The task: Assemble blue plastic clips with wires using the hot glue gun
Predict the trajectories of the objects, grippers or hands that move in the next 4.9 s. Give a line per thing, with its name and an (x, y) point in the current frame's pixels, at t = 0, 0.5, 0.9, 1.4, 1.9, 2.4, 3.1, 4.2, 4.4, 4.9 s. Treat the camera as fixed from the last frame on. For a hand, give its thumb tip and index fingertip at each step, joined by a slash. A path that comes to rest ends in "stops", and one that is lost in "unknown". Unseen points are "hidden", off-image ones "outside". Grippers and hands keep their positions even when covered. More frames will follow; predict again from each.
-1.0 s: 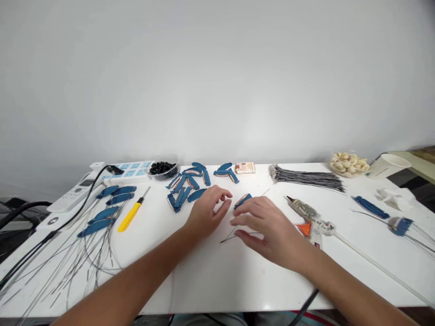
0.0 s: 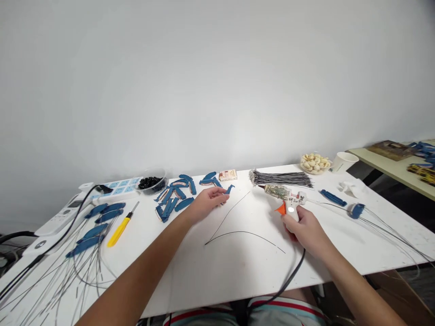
blue plastic clip: (228, 190) (221, 193) (217, 194) (227, 197) (221, 194) (220, 193) (218, 196) (220, 198) (224, 197) (226, 198)
hot glue gun with orange trigger: (285, 197) (261, 180) (261, 189) (261, 188) (256, 194) (255, 194) (257, 189) (252, 193) (254, 192) (257, 195)
left hand: (229, 196)/(227, 196) (218, 200)/(227, 191) (216, 206)/(224, 197) (233, 206)/(230, 197) (231, 201)/(227, 192) (216, 190)/(227, 189) (230, 199)/(228, 197) (221, 192)/(227, 191) (224, 193)/(230, 192) (224, 193)/(228, 186)
right hand: (281, 215)/(291, 224) (254, 195)/(250, 191) (253, 203)/(249, 202) (252, 199)/(249, 204) (248, 208)/(246, 214) (247, 206)/(245, 211) (249, 199)/(248, 205) (248, 203)/(245, 208) (249, 202)/(246, 207) (252, 204)/(248, 207)

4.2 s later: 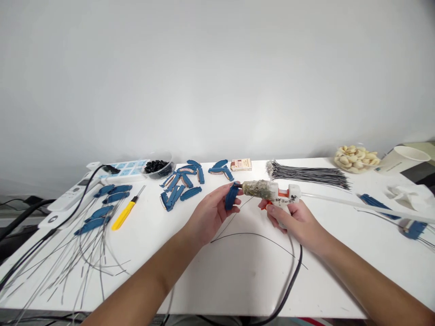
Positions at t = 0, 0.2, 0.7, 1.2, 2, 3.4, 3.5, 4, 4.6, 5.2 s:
blue plastic clip: (232, 196) (237, 196) (241, 199) (242, 202) (243, 204) stops
hot glue gun with orange trigger: (274, 193) (276, 192) (281, 195) (281, 197) (283, 200) stops
left hand: (232, 186)/(240, 185) (236, 187)/(244, 186) (238, 189)/(243, 180) (238, 191)/(240, 183) (239, 192)/(240, 185) (242, 196)/(239, 188) stops
right hand: (267, 204)/(260, 207) (268, 203)/(262, 206) (273, 206)/(265, 208) (272, 208)/(266, 212) (272, 211)/(267, 213) (268, 209)/(268, 219) (268, 209)/(269, 221) (268, 210)/(267, 218) stops

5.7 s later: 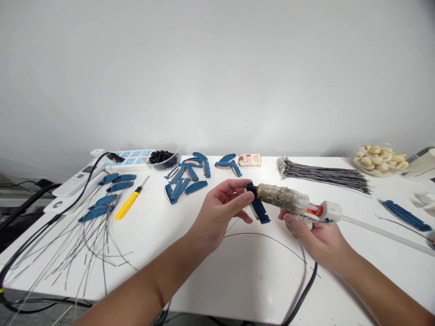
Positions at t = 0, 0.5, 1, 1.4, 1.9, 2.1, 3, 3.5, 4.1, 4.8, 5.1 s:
blue plastic clip: (258, 206) (259, 206) (259, 205) (258, 205) (259, 205) (258, 206) (244, 189) (248, 193) (254, 200) stops
hot glue gun with orange trigger: (300, 204) (300, 204) (301, 204) (301, 205) (302, 204) (302, 204) (318, 179) (304, 186) (297, 194) stops
left hand: (255, 195)/(251, 185) (256, 195)/(250, 184) (255, 196)/(251, 184) (255, 195)/(251, 185) (256, 196)/(251, 184) (256, 195)/(251, 184) (243, 182)/(237, 174) (248, 187)/(243, 178) (254, 192)/(248, 180) stops
right hand: (285, 213)/(280, 219) (284, 213)/(281, 220) (283, 213)/(280, 218) (284, 215)/(279, 220) (285, 214)/(280, 218) (285, 213)/(280, 218) (303, 187)/(299, 203) (294, 199)/(300, 225) (283, 207)/(289, 227) (284, 208)/(283, 218) (287, 206)/(284, 215)

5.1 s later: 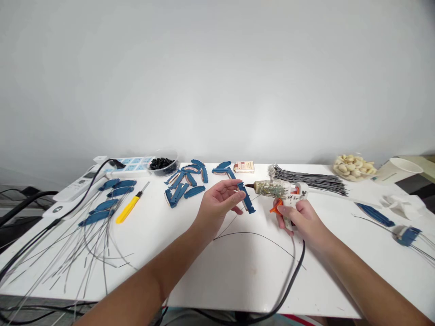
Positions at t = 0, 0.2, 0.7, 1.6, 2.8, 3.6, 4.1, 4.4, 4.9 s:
blue plastic clip: (247, 199) (247, 199) (248, 200) (249, 203) (240, 192) (230, 184) (250, 207) (255, 219) (258, 224)
hot glue gun with orange trigger: (283, 193) (281, 193) (280, 195) (283, 194) (303, 211) (288, 193) stops
thin dark wire pair: (246, 233) (246, 233) (246, 233) (246, 233) (246, 233) (232, 243) (315, 215) (266, 203) (269, 215)
left hand: (247, 193)/(242, 183) (247, 193)/(242, 183) (248, 194)/(243, 184) (251, 198)/(246, 187) (239, 185)/(235, 178) (229, 180)/(225, 174) (249, 198)/(250, 189) (251, 207)/(257, 198) (259, 220)/(260, 204)
right hand: (276, 205)/(273, 214) (272, 208)/(273, 217) (271, 211)/(274, 220) (275, 208)/(276, 220) (306, 212)/(328, 244) (218, 253)/(223, 250) (316, 211)/(326, 238) (272, 202)/(274, 215) (272, 210)/(273, 224)

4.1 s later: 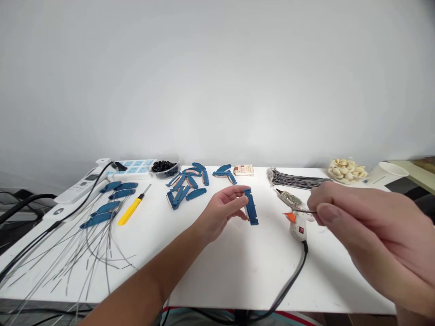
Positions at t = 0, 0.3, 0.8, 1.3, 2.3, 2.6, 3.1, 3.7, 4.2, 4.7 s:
blue plastic clip: (251, 207) (256, 218) (258, 222) (259, 223) (260, 221) (259, 214) (251, 207) (247, 198) (258, 202) (294, 160)
thin dark wire pair: (309, 212) (266, 202) (267, 212) (271, 215) (269, 217) (268, 212) (266, 206) (265, 194) (270, 201) (297, 163)
left hand: (250, 198)/(250, 190) (252, 206)/(257, 198) (259, 218)/(260, 203) (261, 229)/(260, 207) (264, 238)/(262, 210) (263, 231)/(263, 207) (258, 215)/(257, 201) (253, 207)/(250, 193) (263, 216)/(263, 197) (304, 189)/(319, 135)
right hand: (310, 206)/(319, 230) (271, 201)/(274, 213) (271, 209)/(273, 222) (270, 212)/(273, 222) (270, 215)/(272, 223) (269, 210)/(268, 221) (268, 212)/(270, 208) (268, 199)/(262, 181) (269, 203)/(268, 212) (299, 161)/(323, 183)

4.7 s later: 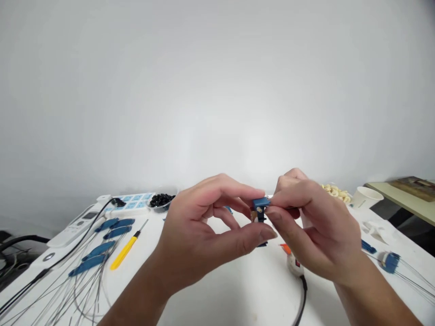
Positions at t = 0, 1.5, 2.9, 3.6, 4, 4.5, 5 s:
blue plastic clip: (260, 214) (243, 192) (245, 195) (251, 193) (253, 198) (255, 198) (241, 198)
thin dark wire pair: (268, 210) (257, 193) (261, 192) (270, 197) (270, 197) (269, 199) (266, 197)
left hand: (270, 232)/(268, 201) (246, 195)/(252, 187) (253, 197)/(253, 191) (253, 200)/(264, 189) (249, 207)/(261, 196) (247, 210)/(260, 195) (253, 203)/(263, 195)
right hand: (267, 211)/(279, 229) (260, 187)/(259, 202) (264, 196)/(262, 211) (260, 205)/(257, 208) (259, 207)/(254, 211) (253, 208)/(256, 211) (255, 204)/(262, 211)

